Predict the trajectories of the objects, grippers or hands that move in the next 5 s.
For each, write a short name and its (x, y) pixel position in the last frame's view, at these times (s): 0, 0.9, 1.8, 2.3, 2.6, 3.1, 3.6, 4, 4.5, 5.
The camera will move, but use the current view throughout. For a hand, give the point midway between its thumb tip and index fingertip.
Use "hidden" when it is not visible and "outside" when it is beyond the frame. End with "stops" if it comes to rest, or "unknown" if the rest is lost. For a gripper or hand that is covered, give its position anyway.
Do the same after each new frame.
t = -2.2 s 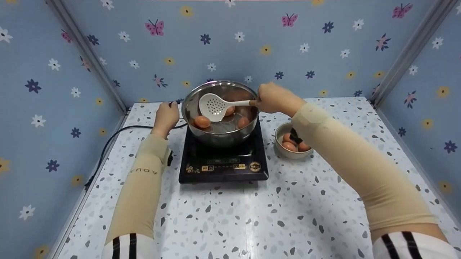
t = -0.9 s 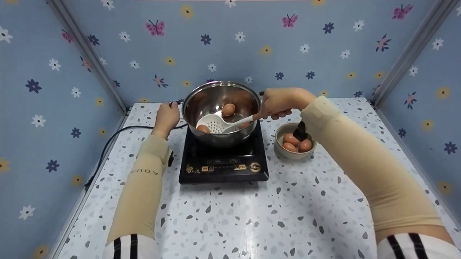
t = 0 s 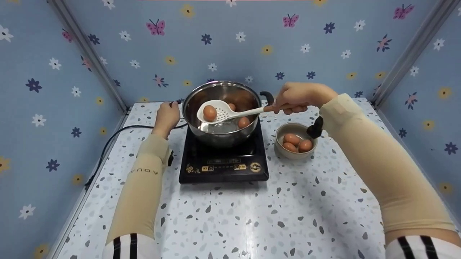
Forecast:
white slotted spoon with wooden handle: (236, 114) (257, 105) (278, 99) (293, 95) (301, 95) (311, 98) (318, 109) (320, 119) (318, 131) (319, 125)
brown egg: (210, 113) (232, 99) (255, 93) (270, 88) (278, 87) (288, 89) (295, 101) (295, 113) (290, 130) (288, 128)
right hand: (270, 107) (292, 99) (316, 98) (332, 96) (341, 96) (351, 101) (356, 111) (356, 121) (354, 131) (354, 126)

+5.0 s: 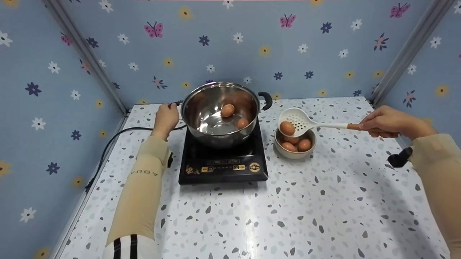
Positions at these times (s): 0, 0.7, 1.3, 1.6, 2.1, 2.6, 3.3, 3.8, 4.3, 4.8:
white slotted spoon with wooden handle: (318, 124) (317, 123) (320, 113) (320, 104) (315, 90) (298, 85) (276, 87) (258, 89) (255, 88) (250, 88)
brown egg: (287, 128) (284, 134) (282, 140) stops
right hand: (352, 125) (352, 121) (354, 113) (357, 105) (353, 94) (337, 89) (312, 88) (290, 90) (279, 92) (274, 92)

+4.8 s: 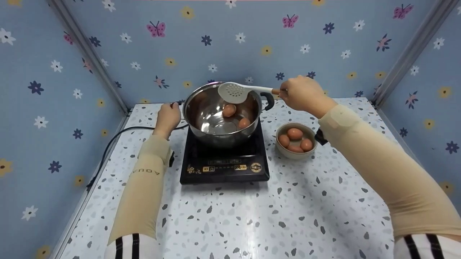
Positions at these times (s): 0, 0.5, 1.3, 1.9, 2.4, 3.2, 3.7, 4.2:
white slotted spoon with wooden handle: (252, 88) (249, 99) (241, 117) (237, 125) (233, 125) (237, 120) (248, 113) (263, 108)
brown egg: (229, 110) (224, 116) hidden hidden (206, 122) (213, 121) (224, 110) (240, 106)
right hand: (276, 92) (269, 101) (266, 110) (270, 109) (265, 112) (271, 111) (283, 106) (301, 101)

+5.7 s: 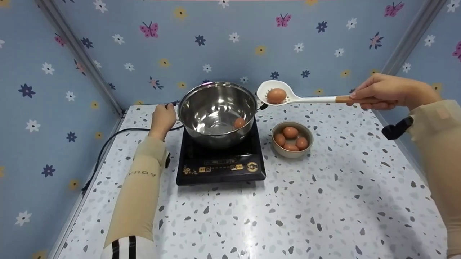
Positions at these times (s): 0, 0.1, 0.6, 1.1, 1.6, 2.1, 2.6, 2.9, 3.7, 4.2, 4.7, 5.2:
white slotted spoon with wooden handle: (300, 99) (302, 100) (311, 107) (313, 120) (312, 126) (314, 133) (316, 129) (317, 125) (317, 119) (319, 110) (315, 88) (294, 82)
brown egg: (277, 96) (278, 96) (288, 104) (290, 118) (290, 125) (293, 132) (295, 131) (296, 130) (292, 137) stops
right hand: (342, 99) (344, 99) (353, 105) (353, 119) (351, 125) (352, 131) (354, 128) (353, 124) (351, 117) (356, 110) (354, 94) (334, 85)

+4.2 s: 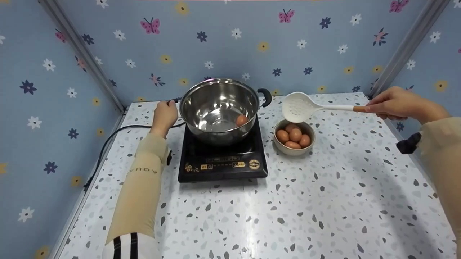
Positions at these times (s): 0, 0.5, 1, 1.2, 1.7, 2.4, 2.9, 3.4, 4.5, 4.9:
white slotted spoon with wooden handle: (322, 107) (318, 85) (297, 79) (287, 81) (267, 88) (255, 96) (251, 89) (253, 105) (229, 124) (226, 120)
brown egg: (241, 120) (241, 120) (241, 120) (241, 120) (241, 120) (241, 120) (241, 120) (234, 128) (201, 128) (196, 122)
right hand: (359, 107) (358, 91) (338, 82) (325, 81) (302, 82) (280, 87) (272, 82) (275, 91) (258, 107) (254, 108)

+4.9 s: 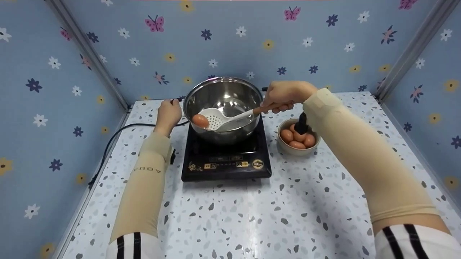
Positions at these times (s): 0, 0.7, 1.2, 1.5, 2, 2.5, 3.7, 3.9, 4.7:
white slotted spoon with wooden handle: (230, 119) (229, 108) (239, 99) (246, 96) (260, 93) (278, 90) (321, 90) (325, 92) (330, 115)
brown egg: (200, 121) (198, 106) (206, 96) (212, 93) (225, 89) (242, 84) (284, 81) (290, 85) (298, 110)
right hand: (259, 107) (259, 101) (271, 93) (281, 92) (296, 89) (317, 89) (365, 95) (369, 98) (370, 121)

